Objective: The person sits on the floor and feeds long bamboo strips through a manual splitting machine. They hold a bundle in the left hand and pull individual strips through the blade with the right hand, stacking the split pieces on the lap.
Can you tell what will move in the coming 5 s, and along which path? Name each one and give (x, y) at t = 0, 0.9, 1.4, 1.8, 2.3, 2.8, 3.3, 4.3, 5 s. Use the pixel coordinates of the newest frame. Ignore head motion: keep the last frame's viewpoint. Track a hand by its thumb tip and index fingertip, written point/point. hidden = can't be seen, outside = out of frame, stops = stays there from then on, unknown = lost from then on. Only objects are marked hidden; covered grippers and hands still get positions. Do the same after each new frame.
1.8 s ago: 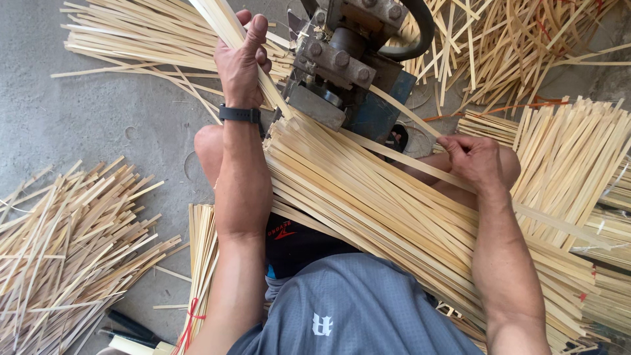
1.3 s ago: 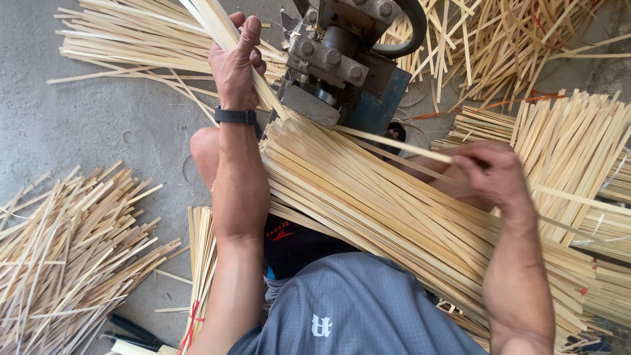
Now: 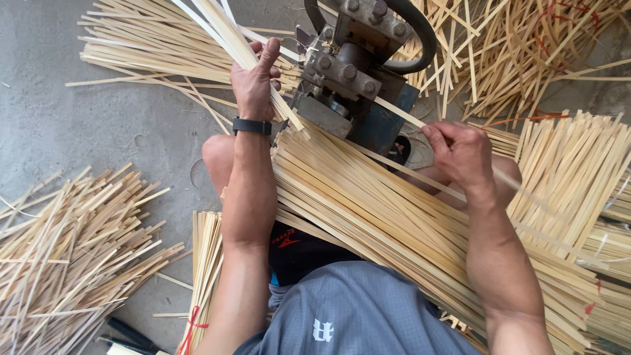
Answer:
handful of pale bamboo strips: (244, 55) (250, 56) (191, 57) (197, 51) (228, 51) (234, 53) (234, 52) (235, 48) (242, 56)
thin bamboo strip: (424, 126) (381, 104) hidden hidden hidden hidden hidden hidden hidden
thin bamboo strip: (458, 195) (458, 195) (482, 177) (488, 158) (389, 105) hidden hidden hidden hidden
thin bamboo strip: hidden hidden hidden hidden hidden (468, 166) (491, 141) hidden hidden
left hand: (274, 44)/(261, 45) (275, 47)/(276, 51) (208, 47)/(203, 47) (212, 41)/(197, 34) (248, 34)/(241, 30) (256, 37)/(250, 35) (259, 39)/(253, 36) (253, 36)/(255, 40) (262, 42)/(262, 44)
right hand: (423, 131)/(424, 131) (438, 155)/(442, 152) (484, 175)/(485, 174) (457, 140)/(461, 140) (440, 150)/(437, 151) (458, 166)/(462, 164) (508, 144)/(516, 143) (451, 145)/(441, 125) (418, 178)/(425, 171)

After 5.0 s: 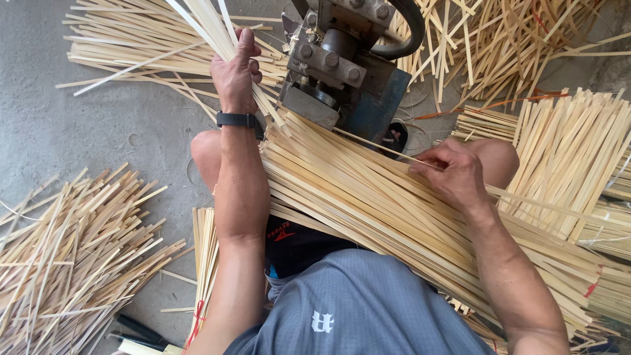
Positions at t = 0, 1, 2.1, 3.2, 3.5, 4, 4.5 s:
thin bamboo strip: (463, 179) (462, 184) (513, 118) hidden hidden hidden hidden
thin bamboo strip: hidden hidden hidden (488, 153) (492, 143) (468, 133) (372, 88)
left hand: (246, 32)/(246, 34) (254, 32)/(250, 30) (251, 32)/(245, 30) (235, 29)/(237, 19) (244, 27)/(247, 29) (255, 28)/(252, 25) (256, 29)/(255, 24)
right hand: (414, 166)/(420, 157) (418, 169)/(420, 164) (539, 106)/(526, 114) (470, 156)/(467, 146) (460, 133)/(469, 126) (432, 121)/(434, 113) (422, 156)/(420, 145)

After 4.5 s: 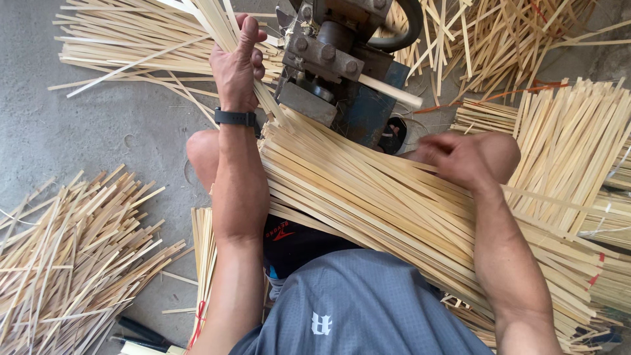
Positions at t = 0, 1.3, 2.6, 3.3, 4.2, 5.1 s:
thin bamboo strip: hidden hidden (492, 127) (426, 113) hidden hidden
right hand: (422, 150)/(419, 140) (445, 124)/(448, 118) (443, 114)/(446, 114) (432, 118)/(434, 115) (466, 143)/(466, 142) (408, 163)/(405, 160)

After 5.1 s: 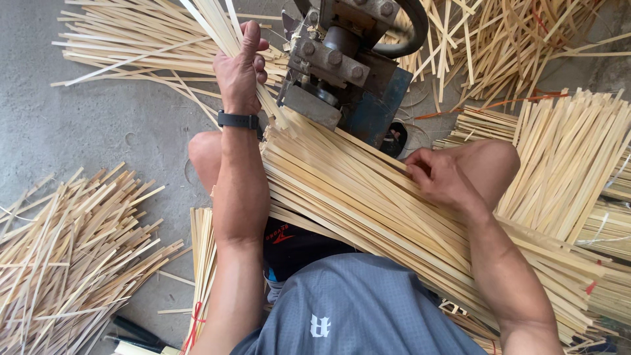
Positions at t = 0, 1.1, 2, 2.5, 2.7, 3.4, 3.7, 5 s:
thin bamboo strip: (454, 193) (495, 70) (497, 23) hidden hidden hidden hidden hidden
thin bamboo strip: hidden hidden hidden (464, 197) (463, 163) (594, 95) (523, 31) hidden
right hand: (409, 168)/(407, 165) (507, 42)/(492, 50) (522, 17)/outside (401, 171)/(398, 167) (437, 159)/(436, 156) (578, 93)/(570, 88) (560, 21)/(547, 18) (496, 137)/(498, 144)

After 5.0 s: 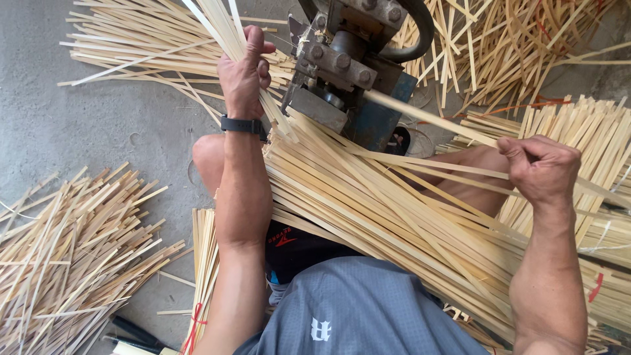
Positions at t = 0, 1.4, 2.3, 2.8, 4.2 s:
handful of pale bamboo strips: (235, 47) (241, 47) (243, 44) (241, 46) (186, 64)
thin bamboo strip: (483, 172) (496, 154) (389, 98) hidden hidden
thin bamboo strip: (483, 185) (483, 185) (483, 185) (506, 144) (324, 92)
left hand: (255, 32)/(259, 32) (263, 32)/(261, 33) (265, 28)/(268, 27) (263, 29)/(264, 27) (210, 59)/(215, 64)
right hand: (498, 140)/(501, 148) (512, 149)/(514, 153) (434, 154)/(439, 146) (536, 153)/(540, 161) (494, 117)/(500, 121)

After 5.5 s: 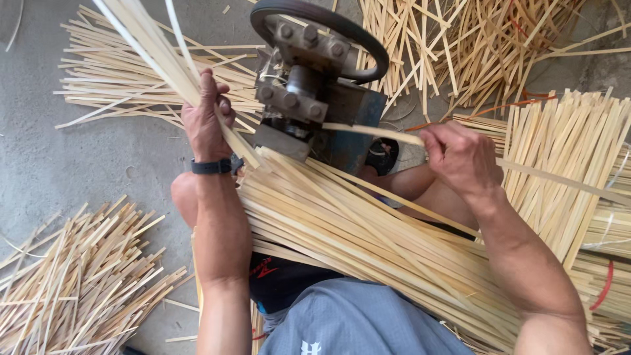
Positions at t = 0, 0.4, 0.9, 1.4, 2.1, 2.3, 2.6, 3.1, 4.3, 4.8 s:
handful of pale bamboo strips: (187, 87) (212, 77) (220, 78) (222, 75) (195, 75) (198, 76) (210, 75) (211, 73) (211, 69) (216, 65)
thin bamboo strip: (473, 155) (478, 154) (415, 127) (359, 102) hidden hidden hidden hidden hidden hidden
thin bamboo strip: hidden hidden hidden hidden (479, 152) (489, 151) (446, 140) (368, 103) hidden hidden
thin bamboo strip: hidden hidden hidden hidden hidden hidden hidden hidden (489, 146) (469, 154)
left hand: (205, 79)/(210, 74) (229, 65)/(232, 61) (246, 65)/(242, 67) (243, 65)/(244, 67) (212, 58)/(215, 57) (216, 59)/(217, 58) (230, 58)/(230, 56) (229, 59)/(233, 61) (225, 56)/(235, 60) (233, 56)/(238, 57)
right hand: (426, 135)/(427, 135) (436, 127)/(441, 133) (398, 122)/(398, 126) (399, 182)/(398, 177) (490, 154)/(495, 153) (496, 149)/(499, 151) (439, 137)/(442, 132) (398, 181)/(396, 173) (500, 150)/(510, 161) (433, 138)/(442, 146)

